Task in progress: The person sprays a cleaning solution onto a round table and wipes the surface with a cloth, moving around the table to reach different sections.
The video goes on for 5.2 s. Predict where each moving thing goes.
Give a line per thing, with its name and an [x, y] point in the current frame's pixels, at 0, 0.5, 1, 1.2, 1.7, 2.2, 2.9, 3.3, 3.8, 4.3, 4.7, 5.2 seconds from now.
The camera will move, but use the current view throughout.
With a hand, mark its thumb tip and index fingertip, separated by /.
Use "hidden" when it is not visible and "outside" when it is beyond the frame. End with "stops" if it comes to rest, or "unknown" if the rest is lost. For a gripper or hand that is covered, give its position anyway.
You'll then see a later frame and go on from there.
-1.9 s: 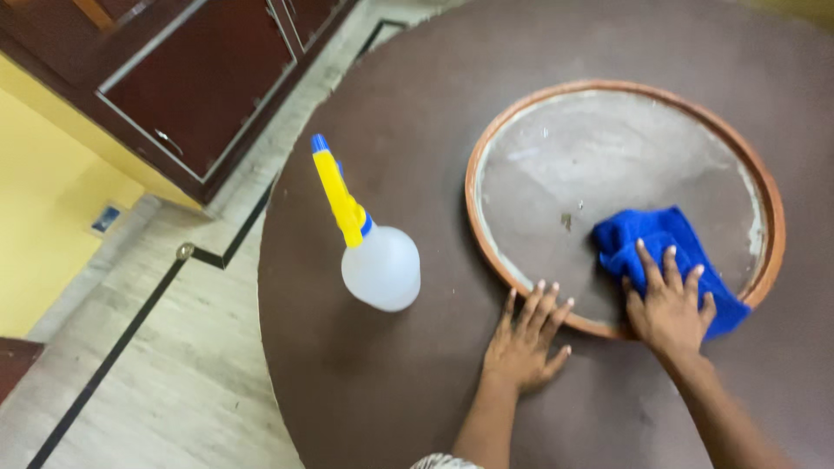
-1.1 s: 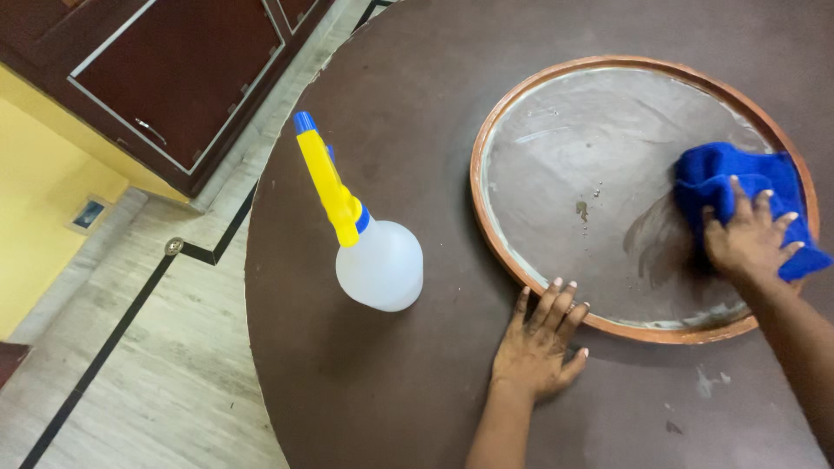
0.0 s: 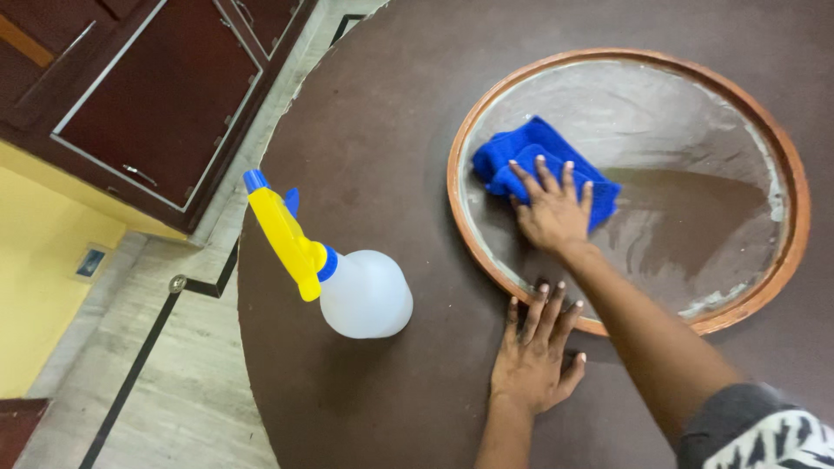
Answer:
blue cleaning cloth: [542, 173] [514, 197] [539, 198] [613, 193] [735, 188] [727, 219] [574, 214] [545, 227] [568, 244] [673, 269] [700, 239] [729, 192]
left hand: [579, 359]/[573, 300] [586, 365]/[563, 309] [581, 357]/[572, 297] [580, 354]/[576, 296] [586, 347]/[579, 289] [586, 348]/[574, 285] [587, 348]/[566, 280] [591, 350]/[558, 283] [599, 361]/[564, 285] [597, 355]/[575, 286] [596, 354]/[575, 288] [596, 363]/[575, 297]
right hand: [513, 202]/[514, 161] [487, 236]/[475, 191] [522, 234]/[510, 193] [591, 228]/[586, 182] [706, 225]/[708, 179] [704, 255]/[699, 208] [556, 254]/[542, 213] [542, 274]/[512, 235] [582, 286]/[553, 258] [709, 313]/[650, 287] [722, 292]/[679, 251] [715, 223]/[716, 174]

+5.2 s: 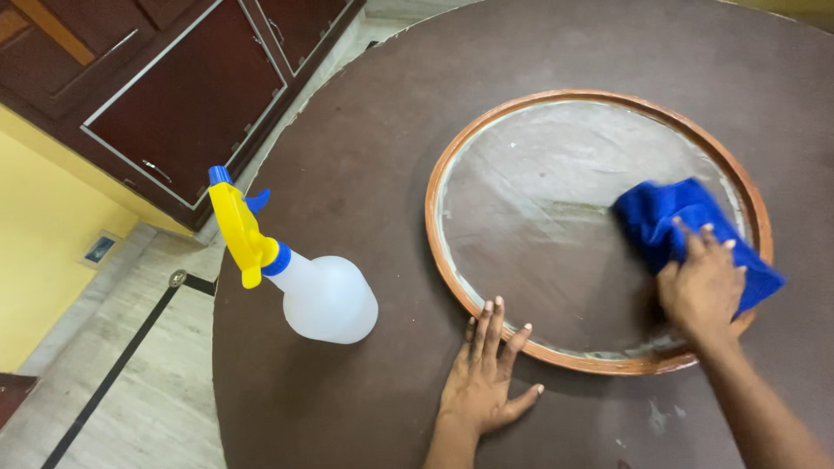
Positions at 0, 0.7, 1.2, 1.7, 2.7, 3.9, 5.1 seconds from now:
blue cleaning cloth: [691, 238] [571, 178] [489, 194] [498, 144] [645, 139] [553, 296] [541, 317]
left hand: [541, 389]/[527, 321] [542, 398]/[532, 331] [542, 401]/[531, 332] [544, 387]/[534, 313] [531, 378]/[519, 313] [545, 405]/[509, 328] [424, 263]/[314, 186]
right hand: [676, 267]/[680, 220] [548, 207]/[543, 165] [466, 230]/[456, 187] [479, 175]/[470, 138] [631, 167]/[628, 135] [538, 344]/[524, 295] [533, 332]/[528, 300]

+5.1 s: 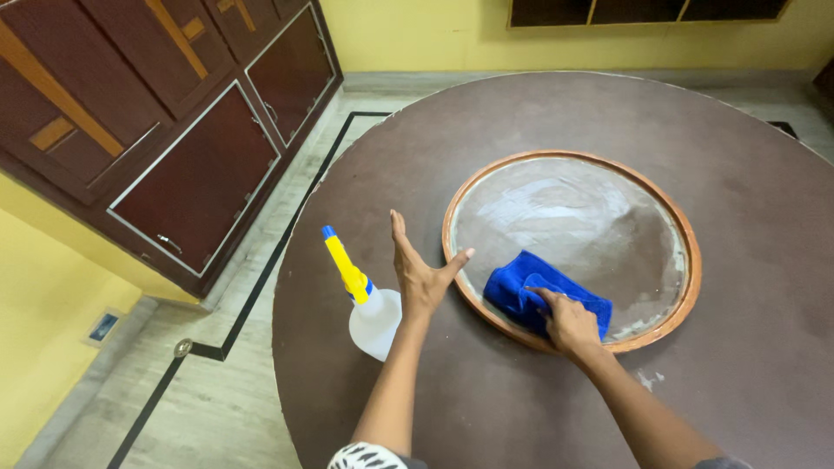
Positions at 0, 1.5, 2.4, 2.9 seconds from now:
white spray bottle with yellow and blue trigger head: [370, 306] [370, 306] [377, 325] [392, 333]
left hand: [472, 252]/[390, 212] [364, 289]/[269, 203] [395, 295]/[365, 248] [407, 293]/[381, 252]
right hand: [540, 308]/[532, 287] [541, 318]/[531, 298] [540, 316]/[532, 297] [546, 328]/[528, 297]

